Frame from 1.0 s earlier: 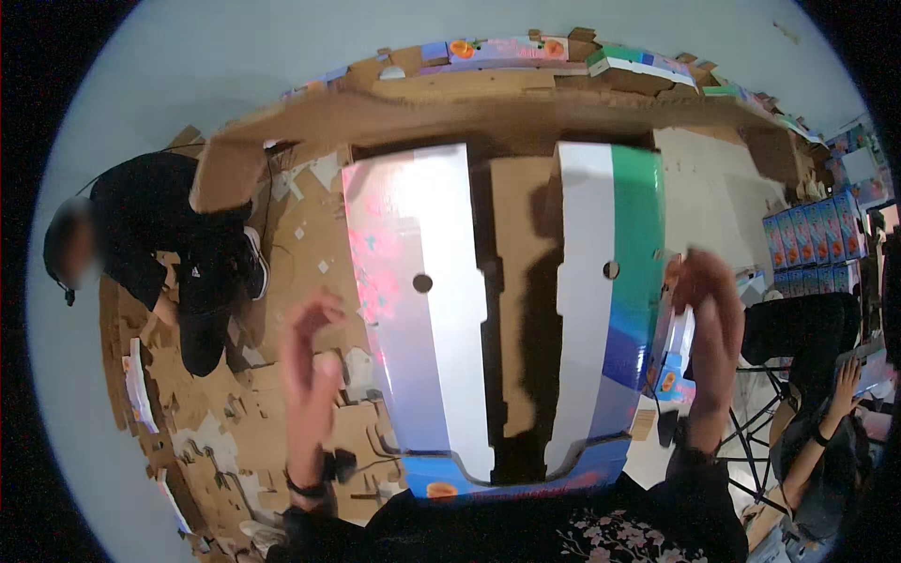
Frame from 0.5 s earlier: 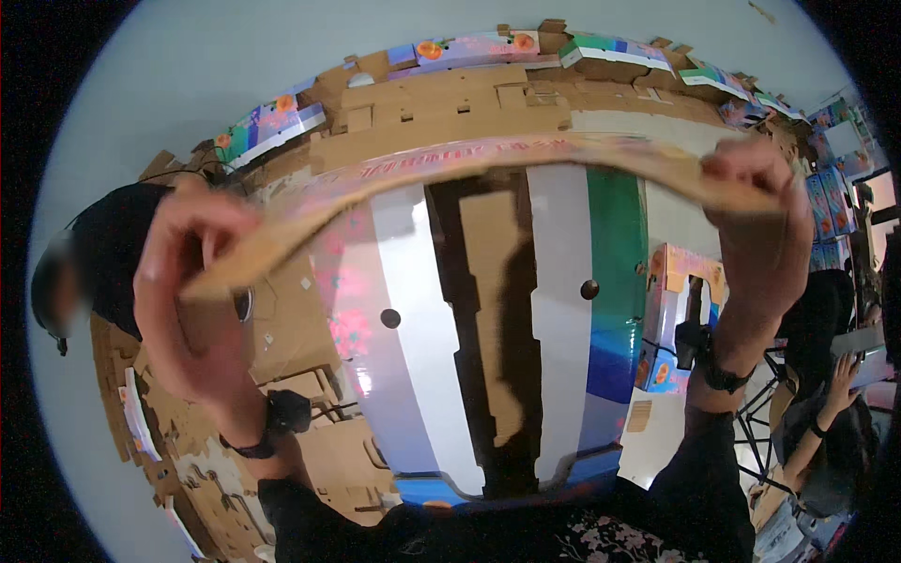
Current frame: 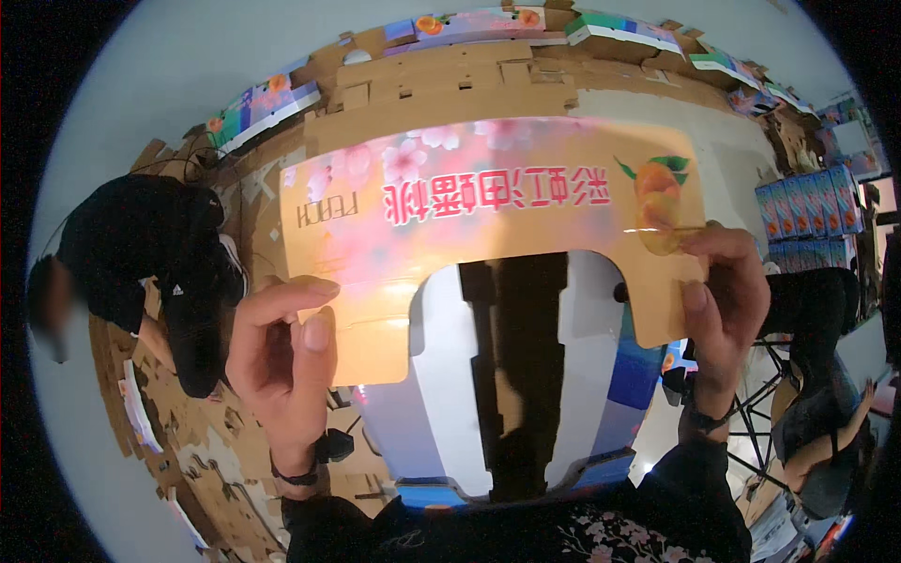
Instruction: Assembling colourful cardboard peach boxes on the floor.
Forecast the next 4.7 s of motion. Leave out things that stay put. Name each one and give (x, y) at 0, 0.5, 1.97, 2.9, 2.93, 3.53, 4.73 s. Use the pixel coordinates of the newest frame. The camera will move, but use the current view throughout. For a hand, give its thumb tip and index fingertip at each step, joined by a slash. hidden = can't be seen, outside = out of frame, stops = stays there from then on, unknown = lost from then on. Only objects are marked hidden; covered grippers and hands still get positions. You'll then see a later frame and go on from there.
colourful folded peach box: (500, 317) (502, 320) (725, 300) (712, 326) stops
flat die-cut cardboard box blank: (443, 101) (443, 101) (443, 101) (443, 101) (443, 101) (443, 101) (430, 122)
left hand: (316, 318)/(311, 288) (346, 326)/(303, 270) (354, 277)/(356, 268) (395, 370)/(398, 368) (395, 371)/(398, 369) (388, 368)/(392, 365) (394, 406)/(400, 402)
right hand: (689, 284)/(690, 245) (683, 277)/(699, 235) (728, 325)/(731, 322) (593, 243)/(605, 221) (590, 244)/(601, 223) (576, 251)/(580, 230) (560, 201)/(569, 195)

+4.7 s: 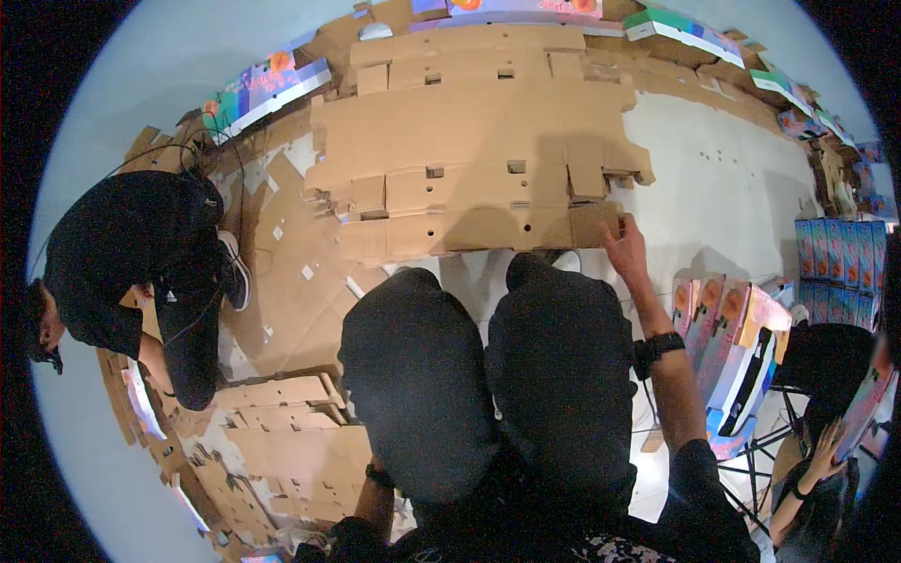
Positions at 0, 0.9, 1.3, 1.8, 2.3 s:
flat die-cut cardboard box blank: (476, 144) (462, 186) (291, 470) (460, 342) (418, 406)
left hand: (405, 428)/(411, 424) (514, 410)/(532, 373) unknown

